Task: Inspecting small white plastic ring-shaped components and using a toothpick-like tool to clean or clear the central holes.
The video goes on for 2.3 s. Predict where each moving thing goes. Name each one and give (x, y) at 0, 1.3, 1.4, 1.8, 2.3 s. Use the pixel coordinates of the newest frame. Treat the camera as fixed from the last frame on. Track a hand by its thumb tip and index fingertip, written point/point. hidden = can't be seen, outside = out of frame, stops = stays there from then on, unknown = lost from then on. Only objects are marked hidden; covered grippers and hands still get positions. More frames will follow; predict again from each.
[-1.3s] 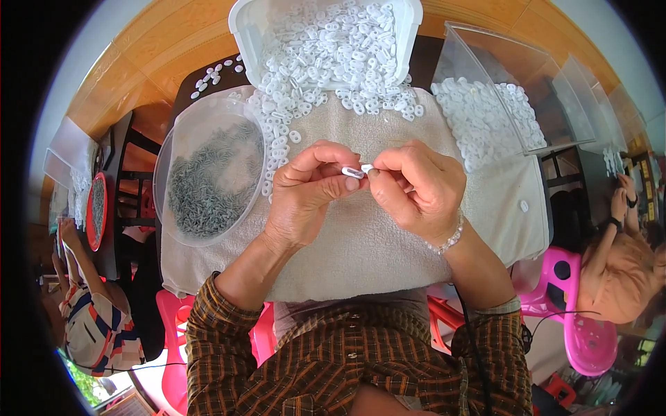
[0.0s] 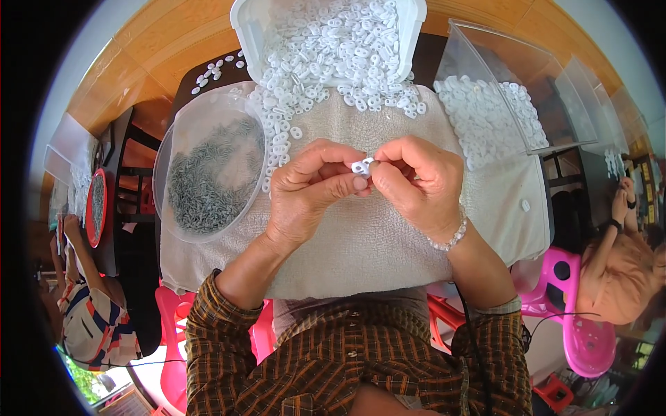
left hand: (358, 184)/(361, 161) (360, 178)/(366, 152) (360, 177)/(366, 150) (354, 171)/(358, 146) (344, 160)/(353, 145)
right hand: (379, 165)/(383, 163) (379, 159)/(380, 156) (381, 161)/(382, 158) (381, 170)/(375, 151) (368, 167)/(371, 149)

